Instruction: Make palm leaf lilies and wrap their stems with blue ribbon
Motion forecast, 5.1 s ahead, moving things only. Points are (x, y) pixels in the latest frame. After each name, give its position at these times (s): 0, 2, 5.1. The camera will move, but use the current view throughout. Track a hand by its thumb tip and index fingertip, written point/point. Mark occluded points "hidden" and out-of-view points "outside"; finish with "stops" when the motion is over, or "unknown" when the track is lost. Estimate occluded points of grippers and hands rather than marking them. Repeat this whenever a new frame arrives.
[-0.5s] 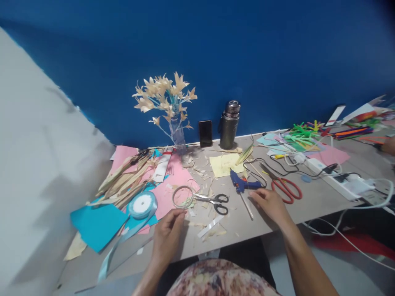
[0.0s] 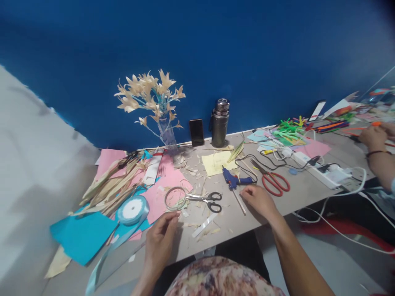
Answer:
white tape roll: (175, 198) (175, 198) (149, 196)
left hand: (176, 217)/(178, 216) (206, 214)/(205, 222) (163, 181)/(166, 180)
right hand: (242, 191)/(243, 198) (211, 194)/(211, 198) unknown

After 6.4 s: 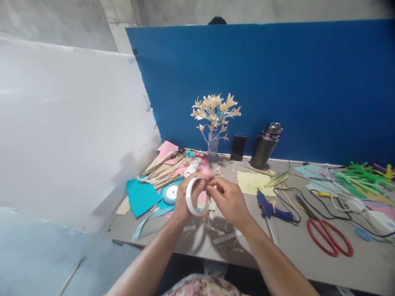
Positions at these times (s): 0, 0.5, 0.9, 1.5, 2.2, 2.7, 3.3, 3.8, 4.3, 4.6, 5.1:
white tape roll: (197, 196) (194, 190) (198, 189) (208, 199) (201, 206) (209, 193) (212, 191) stops
left hand: (207, 179)/(207, 181) (204, 174)/(205, 176) (197, 178)/(202, 180) (210, 185)/(209, 188) (207, 198)/(206, 204) (204, 188)/(205, 191) (215, 184)/(216, 189) (241, 222)/(235, 228) (239, 230)/(232, 237) (228, 225)/(221, 234) (227, 228)/(220, 237)
right hand: (208, 187)/(209, 192) (208, 204)/(207, 205) (234, 243)/(230, 248) (265, 226)/(271, 242) (242, 216)/(243, 219) (234, 218)/(235, 223) (264, 196)/(251, 205) (246, 206)/(236, 211) (241, 222)/(242, 232) (256, 218)/(255, 226) (240, 229)/(237, 232)

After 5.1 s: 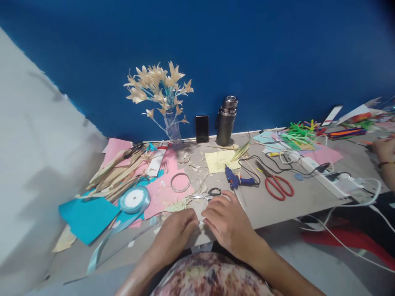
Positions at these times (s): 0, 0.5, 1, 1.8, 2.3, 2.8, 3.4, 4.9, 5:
light blue ribbon spool: (135, 200) (135, 200) (136, 202) (130, 194) (126, 195) stops
left hand: (196, 219)/(190, 231) (186, 218)/(181, 233) (127, 205)/(133, 196) (123, 202)/(133, 182) (164, 206)/(167, 204) (182, 214)/(186, 207) (175, 195)/(177, 203) (158, 170)/(158, 173) (158, 167)/(158, 171)
right hand: (208, 216)/(205, 220) (229, 210)/(227, 210) (264, 194)/(264, 193) (260, 195)/(261, 196) (259, 195)/(260, 196) (260, 195)/(260, 195) (254, 188)/(253, 188) (191, 196)/(196, 198) (195, 197)/(199, 199)

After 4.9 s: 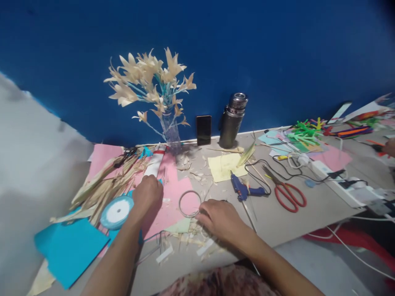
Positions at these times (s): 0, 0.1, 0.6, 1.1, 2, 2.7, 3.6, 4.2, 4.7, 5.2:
palm leaf lily with thin stem: hidden hidden hidden hidden (173, 191) (184, 196) (166, 182) (155, 195) (137, 201) (145, 206)
left hand: (155, 181)/(155, 184) (154, 179)/(155, 182) (150, 181)/(153, 185) (142, 166)/(145, 167) (163, 184)/(163, 182) (166, 194)/(169, 188) (171, 185)/(173, 189) (155, 207)/(155, 209) (140, 208)/(144, 202) (151, 212)/(155, 205)
right hand: (196, 216)/(202, 216) (201, 216)/(205, 217) (210, 219)/(210, 222) (209, 222)/(210, 227) (175, 204)/(178, 205) (181, 210)/(188, 213) (302, 204)/(305, 214) (177, 195)/(178, 195) (175, 216)/(170, 216) (177, 227)/(170, 234)

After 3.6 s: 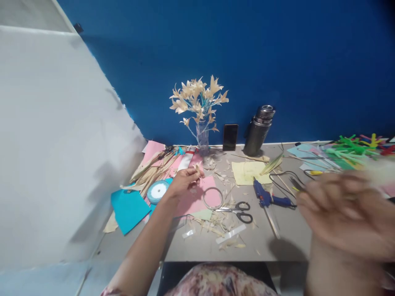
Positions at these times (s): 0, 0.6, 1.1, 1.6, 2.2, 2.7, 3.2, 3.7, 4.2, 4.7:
palm leaf lily with thin stem: (198, 171) (189, 179) (183, 174) (188, 178) (189, 177) (190, 177) stops
left hand: (202, 174)/(202, 178) (191, 185)/(190, 186) (185, 178)/(186, 178) (192, 181)/(193, 181) (192, 180)/(194, 180) (195, 180)/(196, 181) (196, 182)/(198, 181) stops
right hand: (311, 182)/(315, 193) (204, 185)/(205, 185) (206, 192)/(202, 191) (208, 197)/(203, 200) (208, 195)/(202, 197) (209, 196)/(203, 199) (209, 196)/(203, 198) (211, 196)/(205, 198) stops

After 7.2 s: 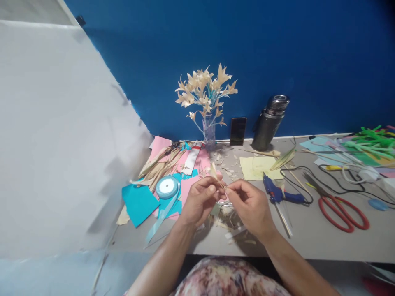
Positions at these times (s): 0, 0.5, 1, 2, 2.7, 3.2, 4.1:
palm leaf lily with thin stem: (214, 174) (210, 176) (216, 172) (220, 174) (222, 178) (220, 181) (219, 176)
left hand: (217, 186)/(220, 181) (219, 181)/(220, 186) (225, 185)/(225, 182) (225, 189)/(230, 191) (226, 191)/(228, 185) (216, 183)/(226, 187) (224, 185)/(225, 191)
right hand: (228, 191)/(226, 197) (225, 194)/(223, 202) (230, 188)/(227, 194) (234, 194)/(227, 194) (234, 195)/(224, 195) (234, 198)/(225, 197) (228, 195)/(227, 200)

